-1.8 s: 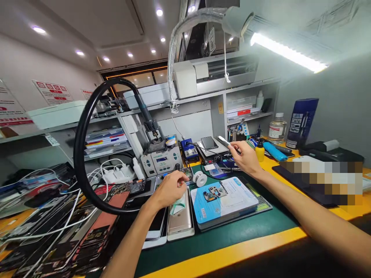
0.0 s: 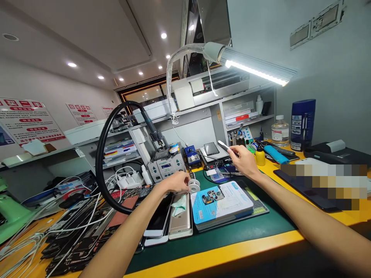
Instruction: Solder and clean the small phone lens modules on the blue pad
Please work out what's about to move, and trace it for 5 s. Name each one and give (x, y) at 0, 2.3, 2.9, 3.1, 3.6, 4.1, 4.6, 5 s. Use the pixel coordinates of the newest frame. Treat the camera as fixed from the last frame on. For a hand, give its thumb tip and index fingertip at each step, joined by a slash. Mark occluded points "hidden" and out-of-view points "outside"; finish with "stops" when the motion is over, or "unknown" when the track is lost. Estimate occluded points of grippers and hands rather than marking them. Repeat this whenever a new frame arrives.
white and grey toothbrush: (228, 149) (205, 173) (203, 174) (204, 174) (203, 176) (203, 175) (206, 175) (205, 169)
white solder wire spool: (194, 186) (204, 182) (204, 182) (204, 182) (201, 184) (203, 182) stops
left hand: (192, 187)/(191, 184) (173, 174)/(174, 178) (174, 175)/(176, 178) (175, 176)/(177, 178) (174, 174)/(176, 178) (178, 176)/(180, 179) (183, 179)/(185, 181) (182, 178)/(185, 181)
right hand: (229, 150)/(228, 150) (205, 182)/(204, 179) (204, 184)/(203, 181) (205, 183)/(204, 177) (203, 185)/(202, 179) (208, 184)/(203, 178) (205, 182)/(206, 181) (204, 181)/(204, 178)

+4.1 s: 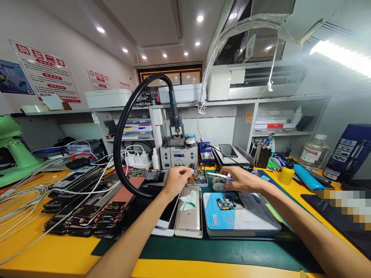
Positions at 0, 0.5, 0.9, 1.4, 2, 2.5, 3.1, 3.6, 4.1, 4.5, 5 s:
white and grey toothbrush: (221, 176) (223, 177) (223, 171) (220, 172) (216, 178) (218, 175) (221, 172) (219, 172) (213, 172) (213, 172) (216, 173)
white solder wire spool: (219, 184) (223, 185) (221, 184) (216, 186) (211, 186) (213, 186) (217, 185) (214, 185) (209, 186) stops
left hand: (193, 170)/(194, 174) (198, 174)/(199, 178) (198, 174)/(198, 177) (198, 173)/(199, 177) (198, 173)/(200, 177) (199, 175)/(200, 178) (201, 178)/(202, 183) (200, 177)/(203, 181) (202, 177)/(204, 183) (202, 178)/(205, 183) (192, 172)/(196, 175)
right hand: (225, 187)/(219, 180) (222, 184)/(222, 183) (221, 183)/(220, 180) (216, 183)/(215, 181) (215, 186)/(211, 182) unknown

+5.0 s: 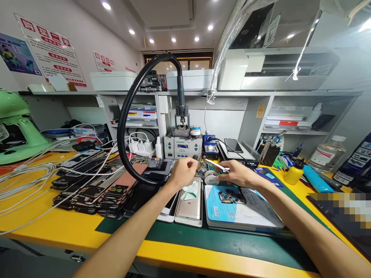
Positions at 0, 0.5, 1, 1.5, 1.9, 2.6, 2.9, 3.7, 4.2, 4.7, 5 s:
white and grey toothbrush: (220, 167) (223, 171) (223, 169) (223, 169) (223, 169) (223, 168) (222, 169) (243, 153) (249, 143) (260, 171) (258, 171)
left hand: (196, 164)/(199, 167) (201, 176)/(202, 174) (198, 172)/(202, 170) (196, 171)/(201, 170) (197, 172)/(202, 171) (203, 180)/(212, 175) (202, 179)/(211, 174) (206, 171)/(210, 170) (208, 173)/(211, 175) (213, 189)/(218, 191) (210, 204)/(222, 196)
right hand: (216, 178)/(216, 175) (224, 182)/(223, 179) (223, 180)/(224, 181) (223, 176)/(219, 176) (222, 176)/(221, 176) (223, 176)/(222, 177) (221, 177)/(222, 182) (243, 160)/(233, 154) (252, 162)/(246, 161) (245, 173)/(251, 179) (244, 175)/(250, 186)

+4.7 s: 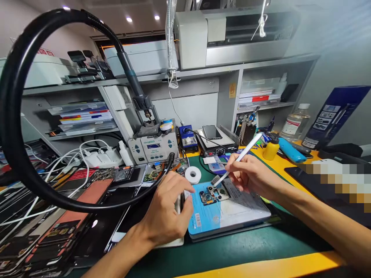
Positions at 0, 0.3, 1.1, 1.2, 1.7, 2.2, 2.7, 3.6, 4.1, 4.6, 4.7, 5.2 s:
white and grey toothbrush: (239, 159) (237, 160) (235, 164) (235, 163) (234, 167) (233, 165) (228, 166) (223, 168) stops
left hand: (189, 196)/(195, 196) (188, 216)/(200, 201) (192, 220)/(207, 205) stops
right hand: (223, 166)/(231, 170) (223, 169)/(231, 179) (222, 172)/(233, 187) (222, 170)/(232, 185) (217, 173)/(224, 180) (221, 167)/(224, 172) (224, 162)/(224, 172) (221, 164)/(226, 178) (220, 164)/(222, 176) (220, 165)/(222, 176) stops

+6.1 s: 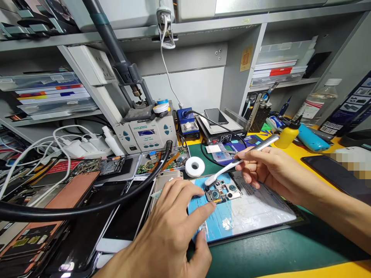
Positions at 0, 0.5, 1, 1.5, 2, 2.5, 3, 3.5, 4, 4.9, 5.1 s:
white and grey toothbrush: (241, 160) (242, 161) (243, 161) (244, 161) (245, 161) (245, 160) (245, 160) (246, 161) stops
right hand: (239, 157)/(238, 163) (239, 156)/(239, 162) (240, 157)/(241, 163) (240, 158)/(243, 164) (240, 158)/(246, 166) (242, 158)/(244, 163) (242, 158)/(243, 162) (245, 158)/(244, 160) (245, 157)/(245, 160) stops

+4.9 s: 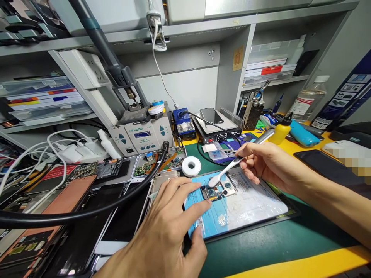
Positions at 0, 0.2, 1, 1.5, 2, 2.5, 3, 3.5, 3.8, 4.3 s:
white and grey toothbrush: (241, 158) (242, 158) (246, 151) (240, 155) (242, 154) (241, 154) (243, 152) (245, 152) stops
right hand: (240, 155)/(240, 157) (240, 154)/(241, 157) (239, 148)/(245, 153) (235, 151)/(240, 154) (239, 148)/(240, 153) (238, 149)/(239, 153) (240, 147)/(241, 151) (241, 147)/(245, 152) stops

